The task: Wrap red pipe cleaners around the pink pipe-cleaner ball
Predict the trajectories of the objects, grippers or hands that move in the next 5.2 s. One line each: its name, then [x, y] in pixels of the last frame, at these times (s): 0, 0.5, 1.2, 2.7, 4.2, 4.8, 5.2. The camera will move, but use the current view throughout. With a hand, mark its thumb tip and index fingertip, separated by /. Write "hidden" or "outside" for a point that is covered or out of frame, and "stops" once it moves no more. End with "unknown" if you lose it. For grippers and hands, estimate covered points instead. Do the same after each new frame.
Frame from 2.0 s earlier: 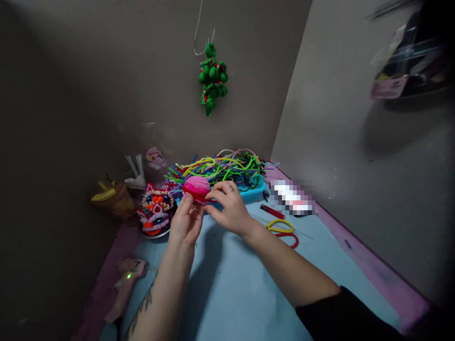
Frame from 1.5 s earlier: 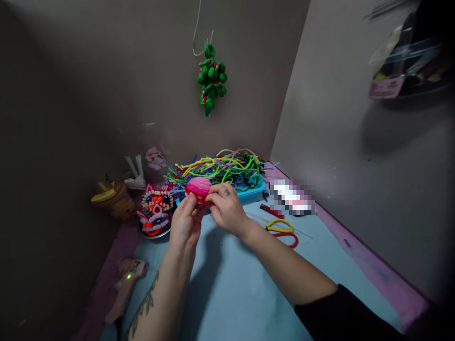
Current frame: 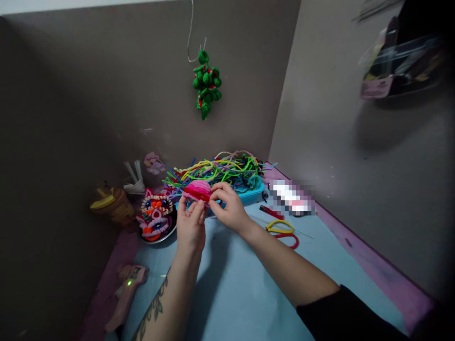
pink pipe-cleaner ball with red band: [197, 191] [186, 190] [190, 188] [190, 189] [215, 200] [226, 203] [226, 204]
left hand: [204, 202]/[190, 193] [197, 200]/[180, 190] [201, 201]/[184, 188] [196, 201]/[186, 193] [218, 208]/[215, 207] [228, 212]/[228, 212] [225, 210]/[222, 213]
right hand: [213, 200]/[211, 205] [208, 202]/[205, 202] [207, 206]/[206, 209] [207, 202]/[205, 204] [221, 192]/[217, 194] [228, 189]/[224, 193] [232, 185]/[229, 189]

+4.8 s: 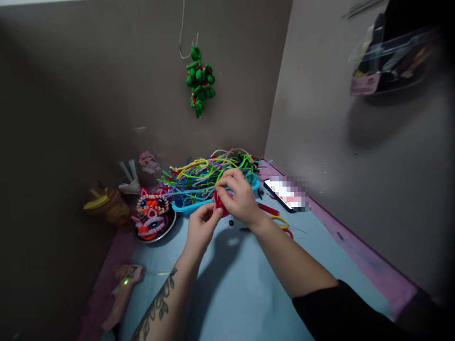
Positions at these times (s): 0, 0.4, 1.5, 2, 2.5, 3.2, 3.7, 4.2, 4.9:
pink pipe-cleaner ball with red band: [220, 201] [221, 201] [207, 196] [192, 189] [190, 190] [190, 189] [192, 190] [189, 190] [195, 189]
left hand: [223, 209]/[222, 210] [219, 207]/[217, 211] [196, 199]/[204, 195] [190, 198]/[188, 195] [190, 198]/[188, 194] [191, 198]/[188, 194] [190, 197]/[187, 195] [187, 197]/[187, 194] [190, 197]/[192, 196]
right hand: [222, 187]/[218, 190] [226, 183]/[223, 187] [215, 203]/[201, 185] [207, 202]/[202, 200] [208, 197]/[206, 201] [201, 199]/[204, 200] [202, 201]/[202, 203] [206, 193]/[205, 194] [206, 190]/[206, 193]

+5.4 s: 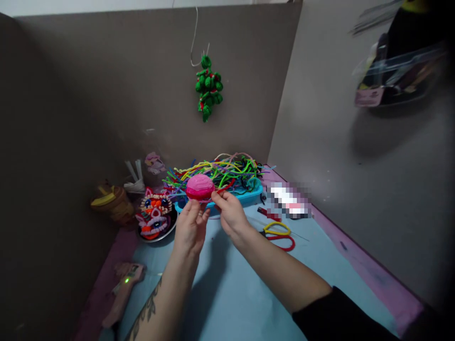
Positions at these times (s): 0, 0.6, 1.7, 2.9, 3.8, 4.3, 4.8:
pink pipe-cleaner ball with red band: [200, 188] [198, 190] [199, 211] [197, 216] [189, 209] stops
left hand: [198, 198]/[198, 196] [186, 197]/[192, 199] [200, 208]/[200, 193] [201, 213]/[195, 196] unknown
right hand: [212, 192]/[214, 197] [207, 198]/[208, 201] [211, 208]/[212, 208] [210, 209]/[211, 206] [211, 201]/[212, 200] [197, 214]/[199, 213] [213, 198]/[210, 195]

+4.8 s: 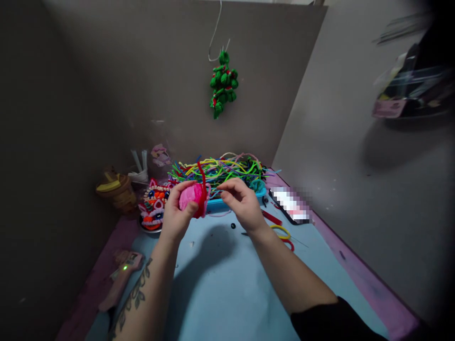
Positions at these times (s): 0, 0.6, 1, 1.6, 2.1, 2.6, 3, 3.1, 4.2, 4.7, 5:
pink pipe-cleaner ball with red band: [193, 200] [202, 207] [205, 205] [207, 207] [212, 207] [215, 189] [206, 188] [204, 188] [220, 197] stops
left hand: [198, 206]/[194, 184] [214, 224]/[206, 192] [219, 224]/[207, 193] [221, 226]/[211, 198] [223, 228]/[219, 205] [212, 198]/[202, 185] [201, 191]/[196, 179] [202, 193]/[192, 179] [207, 197]/[199, 185] [207, 198]/[191, 189] [211, 199]/[197, 184]
right hand: [220, 194]/[217, 191] [221, 198]/[222, 197] [219, 202]/[221, 198] [219, 197]/[224, 197] [220, 197]/[221, 191] [228, 189]/[235, 184] [218, 196]/[224, 191] [216, 196]/[222, 191] [216, 202]/[218, 183] [216, 202]/[219, 182] [218, 199]/[220, 182]

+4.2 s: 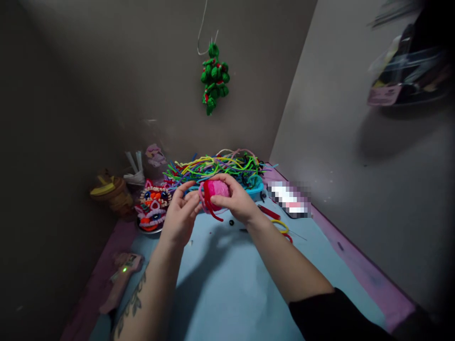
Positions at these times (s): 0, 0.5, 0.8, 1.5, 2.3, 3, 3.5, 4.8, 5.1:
pink pipe-cleaner ball with red band: [214, 195] [215, 195] [216, 194] [216, 194] [213, 190] [204, 186] [201, 183] stops
left hand: [201, 196]/[192, 184] [201, 197]/[185, 189] [205, 198]/[190, 184] [204, 196]/[189, 187] [209, 198]/[207, 200] [204, 195]/[200, 193] [204, 195]/[201, 196] [205, 198]/[205, 196] [200, 195]/[199, 195]
right hand: [210, 201]/[212, 181] [210, 201]/[213, 180] [212, 198]/[214, 180] [211, 198]/[213, 181] [215, 186]/[217, 174] [210, 196]/[210, 199] [210, 196]/[207, 200] [206, 195]/[206, 195] [208, 195]/[209, 196]

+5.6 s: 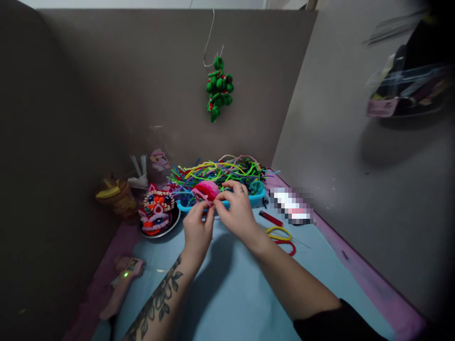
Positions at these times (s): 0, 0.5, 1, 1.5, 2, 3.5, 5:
pink pipe-cleaner ball with red band: [205, 192] [217, 207] [218, 205] [204, 195] [198, 193] [196, 194] [198, 189]
left hand: [214, 208]/[214, 206] [224, 207]/[222, 212] [225, 210]/[221, 213] [207, 201]/[202, 203] [208, 204]/[202, 203] [209, 206]/[204, 206] [205, 201]/[203, 202]
right hand: [218, 200]/[215, 202] [219, 200]/[219, 205] [223, 201]/[226, 209] [217, 199]/[215, 201] [208, 200]/[208, 204] [211, 201]/[212, 204] [212, 201]/[203, 199]

